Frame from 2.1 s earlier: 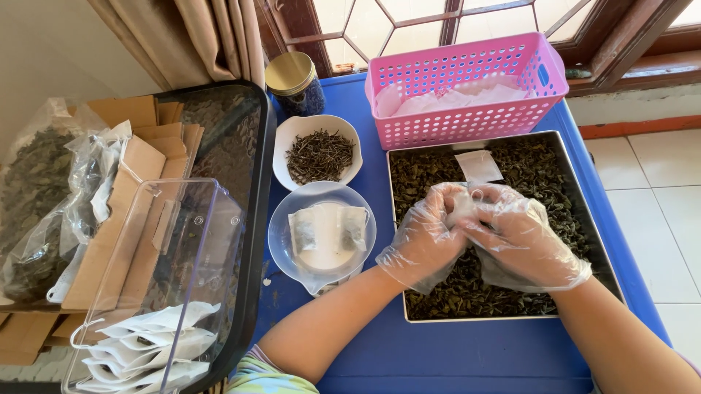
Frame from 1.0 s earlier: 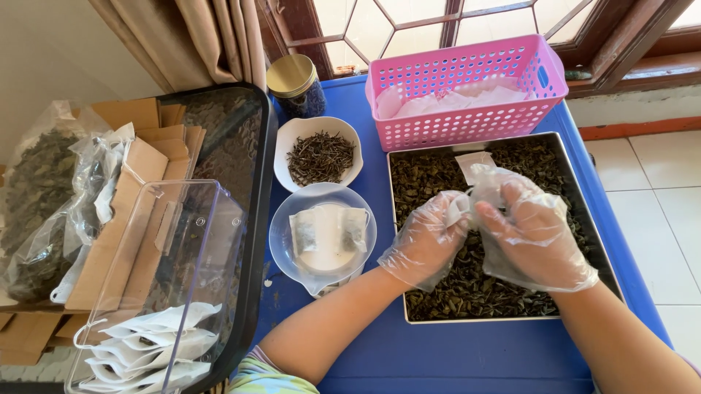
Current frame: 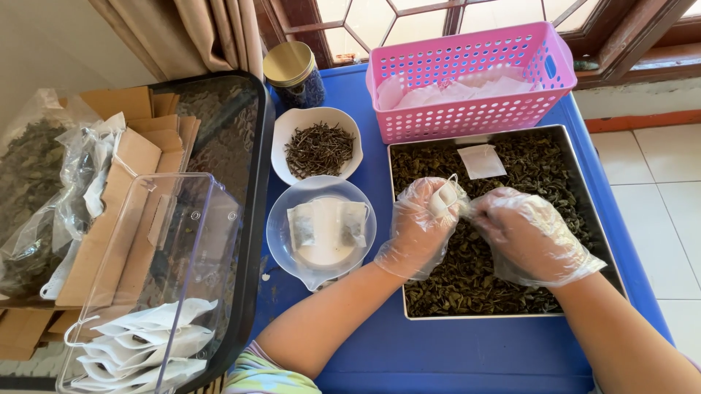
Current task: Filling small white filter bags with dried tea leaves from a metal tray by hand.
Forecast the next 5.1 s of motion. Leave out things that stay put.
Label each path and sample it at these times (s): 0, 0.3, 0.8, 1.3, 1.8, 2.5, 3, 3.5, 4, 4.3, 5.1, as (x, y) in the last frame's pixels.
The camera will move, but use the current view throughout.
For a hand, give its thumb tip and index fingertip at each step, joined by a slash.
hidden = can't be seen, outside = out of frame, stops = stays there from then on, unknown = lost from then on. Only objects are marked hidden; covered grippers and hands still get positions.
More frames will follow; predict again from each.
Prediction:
white filter tea bag: (445, 199) (445, 199) (460, 211) (460, 213) (460, 216) (446, 201) (443, 200) (452, 205) (459, 217) (461, 217) (447, 201)
left hand: (451, 204)/(451, 198) (456, 202)/(450, 193) (469, 216)/(468, 209) (470, 216)/(472, 209) (471, 217)/(474, 209) (455, 206)/(457, 202) (446, 203)/(452, 203) (463, 209)/(459, 210) (471, 217)/(474, 215) (470, 218)/(473, 219) (458, 204)/(457, 191)
right hand: (476, 219)/(473, 215) (494, 194)/(495, 190) (501, 192)/(496, 191) (499, 196)/(500, 200) (485, 211)/(484, 206) (482, 213)/(481, 216) (472, 233)/(477, 238) (498, 194)/(508, 196) (490, 211)/(481, 206) (489, 211)/(481, 204) (470, 253)/(454, 237)

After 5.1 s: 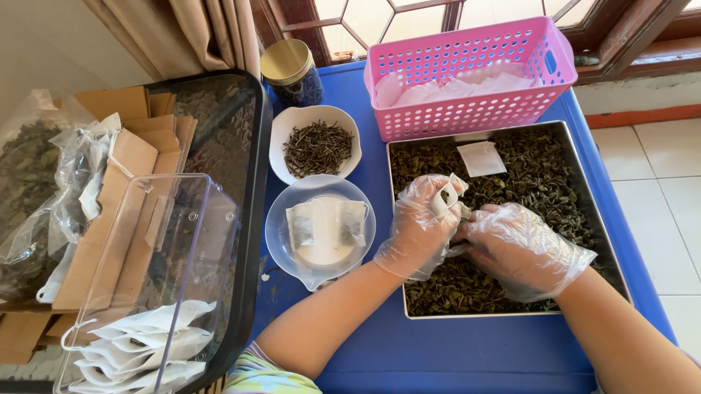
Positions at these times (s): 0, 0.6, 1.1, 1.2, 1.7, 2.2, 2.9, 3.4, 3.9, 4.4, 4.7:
white filter tea bag: (447, 198) (447, 200) (459, 206) (461, 209) (460, 218) (463, 216) (461, 219) (461, 216) (460, 214) (458, 209) (465, 201)
left hand: (458, 200)/(457, 188) (450, 196)/(459, 192) (468, 212)/(468, 203) (469, 210)/(471, 209) (475, 218)/(467, 224) (475, 219)/(471, 221) (480, 220)/(479, 218) (479, 216)/(477, 220) (474, 217)/(474, 215) (474, 213)/(481, 196) (474, 211)/(474, 183)
right hand: (470, 250)/(454, 234) (479, 217)/(476, 218) (499, 194)/(501, 194) (497, 197)/(501, 196) (483, 209)/(479, 205) (488, 205)/(497, 210) (482, 207)/(478, 204) (485, 209)/(485, 206) (480, 210)/(479, 208) (484, 215)/(462, 205) (491, 207)/(473, 199)

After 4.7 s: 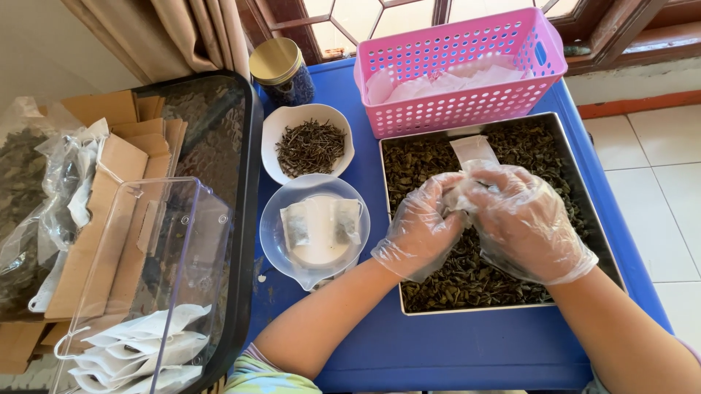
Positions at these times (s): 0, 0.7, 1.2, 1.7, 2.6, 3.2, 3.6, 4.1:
white filter tea bag: (457, 197) (458, 190) (460, 196) (458, 195) (457, 203) (457, 203) (460, 208) (463, 215)
left hand: (466, 207)/(465, 178) (463, 201)/(465, 182) (472, 207)/(475, 199) (469, 209)/(465, 193) (467, 211)/(469, 196) (473, 214)/(467, 200) (475, 220)/(461, 217) (466, 204)/(441, 224)
right hand: (483, 202)/(465, 195) (475, 201)/(469, 189) (474, 206)/(457, 204) (467, 208)/(464, 209) (477, 209)/(467, 208) (466, 212)/(456, 207) (472, 212)/(467, 209) (479, 205)/(465, 197)

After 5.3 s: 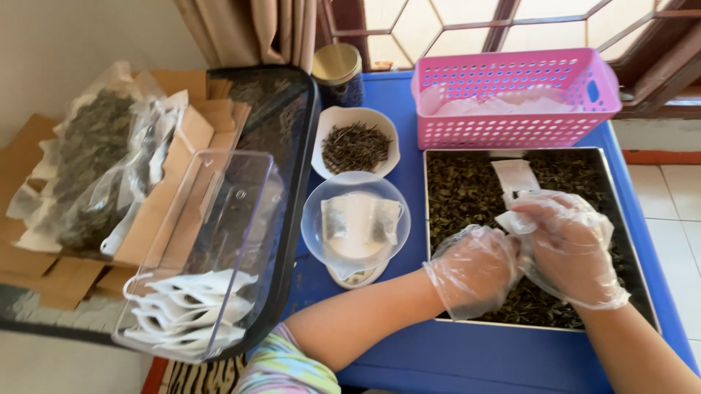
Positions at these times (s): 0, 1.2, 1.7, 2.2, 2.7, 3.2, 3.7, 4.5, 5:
white filter tea bag: (517, 224) (357, 232) (357, 232) (357, 232) (357, 232) (357, 232) (357, 232) (356, 230) (494, 203)
left hand: (499, 281)/(519, 255) (517, 275)/(529, 266) (508, 295)/(507, 289) (502, 289)/(505, 277) (505, 267)/(500, 261) (501, 259)/(498, 249) (495, 250)/(495, 237) (491, 264)/(490, 261) (512, 267)/(516, 261)
right hand: (535, 219)/(514, 212) (468, 221)/(468, 214) (456, 220)/(472, 221) (455, 219)/(471, 219) (457, 220)/(470, 219) (457, 220)/(471, 220) (449, 189)/(449, 194) (361, 229)/(367, 223) (518, 198)/(511, 203)

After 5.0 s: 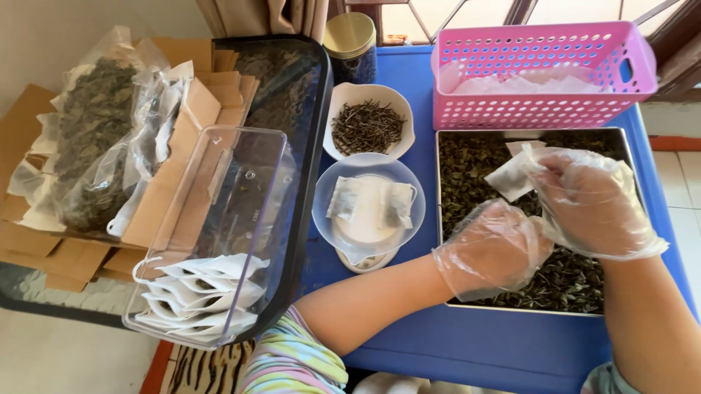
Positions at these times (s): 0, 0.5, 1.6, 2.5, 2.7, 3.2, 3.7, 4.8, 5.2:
white filter tea bag: (510, 177) (509, 177) (505, 192) (511, 189) (514, 179) (521, 172) (525, 174) (342, 187) (187, 226)
left hand: (525, 244)/(529, 238) (534, 219)/(515, 172) (522, 204)/(521, 198) (520, 193)/(512, 188) (519, 196)/(506, 180) (524, 197)/(502, 170) (520, 190)/(515, 179) (232, 369)/outside (222, 331)/(88, 332)
right hand: (537, 172)/(528, 177) (534, 182)/(532, 177) (511, 194)/(514, 183) (526, 182)/(533, 190) (526, 181)/(531, 180) (552, 172)/(556, 172) (551, 171)/(555, 156) (383, 170)/(346, 198) (237, 242)/(198, 206)

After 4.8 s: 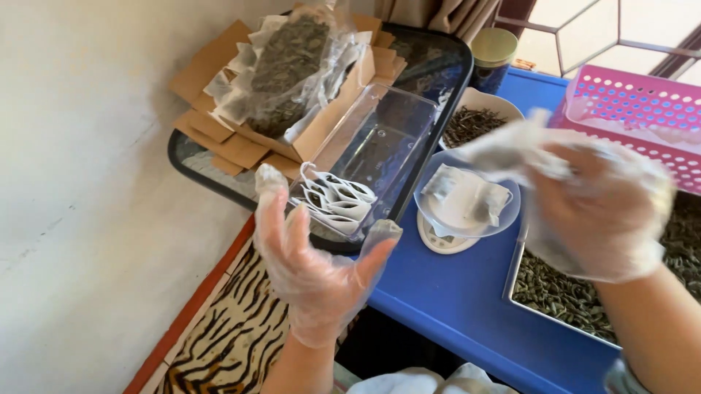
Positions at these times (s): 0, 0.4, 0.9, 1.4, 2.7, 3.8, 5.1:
white filter tea bag: (495, 150) (339, 152) (347, 173) (342, 192) (346, 178) (346, 178) hidden
white filter tea bag: (491, 204) hidden hidden hidden (491, 207) (365, 162) hidden
left hand: (393, 236)/(305, 205) (378, 218)/(310, 179) (383, 217)/(299, 185) (377, 211)/(304, 181) (379, 209)/(312, 183) (376, 213)/(309, 190) (382, 223)/(298, 183)
right hand: (540, 144)/(499, 158) (377, 175)/(353, 140) (341, 156)/(358, 177) (347, 198)/(353, 191) (477, 211)/(498, 205) (361, 156)/(352, 132) (306, 215)/(354, 213)

